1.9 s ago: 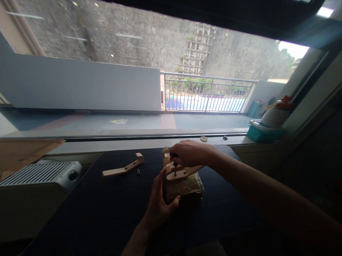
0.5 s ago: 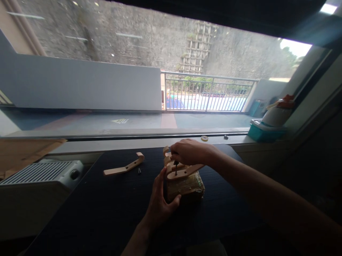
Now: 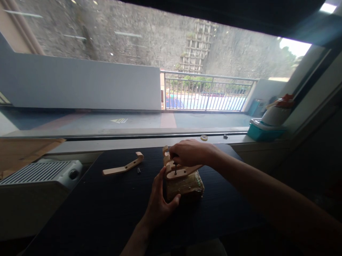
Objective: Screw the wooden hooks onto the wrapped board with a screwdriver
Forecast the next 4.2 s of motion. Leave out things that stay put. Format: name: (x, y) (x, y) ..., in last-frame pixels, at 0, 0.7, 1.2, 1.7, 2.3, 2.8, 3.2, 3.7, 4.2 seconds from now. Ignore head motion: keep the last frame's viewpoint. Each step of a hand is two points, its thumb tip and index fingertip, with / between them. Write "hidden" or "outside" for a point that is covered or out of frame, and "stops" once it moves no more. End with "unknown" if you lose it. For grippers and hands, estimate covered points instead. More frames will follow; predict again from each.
right hand: (176, 161)/(175, 161) (174, 157)/(174, 157) (173, 155)/(174, 158) (171, 155)/(177, 157) (176, 159)/(176, 158) (170, 155)/(173, 154) (171, 160)/(171, 158) (175, 157)/(175, 153) (172, 153)/(176, 153)

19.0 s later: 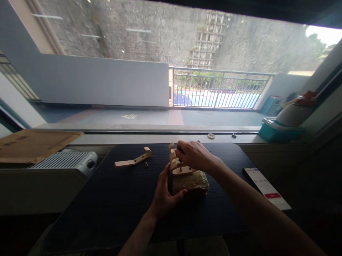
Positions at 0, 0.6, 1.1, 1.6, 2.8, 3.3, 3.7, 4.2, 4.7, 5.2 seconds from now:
small black-handled screwdriver: (181, 159) (180, 158) (180, 158) (181, 158) (183, 159) (181, 159) (183, 159) (183, 159) (181, 160) (193, 169)
right hand: (176, 150)/(179, 152) (177, 148)/(181, 153) (175, 151)/(181, 153) (176, 148)/(181, 150) (179, 149)/(182, 150) (179, 152)/(181, 153) (178, 154)/(184, 153) (180, 150)/(183, 152) (177, 154)/(179, 155) (196, 169)/(195, 170)

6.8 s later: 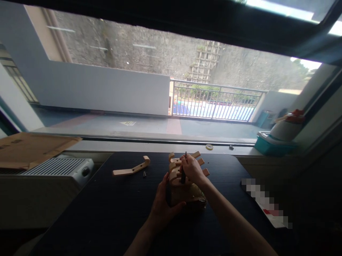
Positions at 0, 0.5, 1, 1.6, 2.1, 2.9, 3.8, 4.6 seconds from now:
small black-handled screwdriver: (184, 169) (185, 163) (184, 164) (197, 174) (185, 171) (184, 171) (181, 172) (183, 169)
right hand: (182, 155)/(181, 161) (184, 152)/(181, 157) (184, 151)/(182, 157) (203, 184)/(199, 182) (189, 174)/(186, 175) (188, 175)/(185, 176) (182, 178)/(182, 173) (186, 172)/(181, 168)

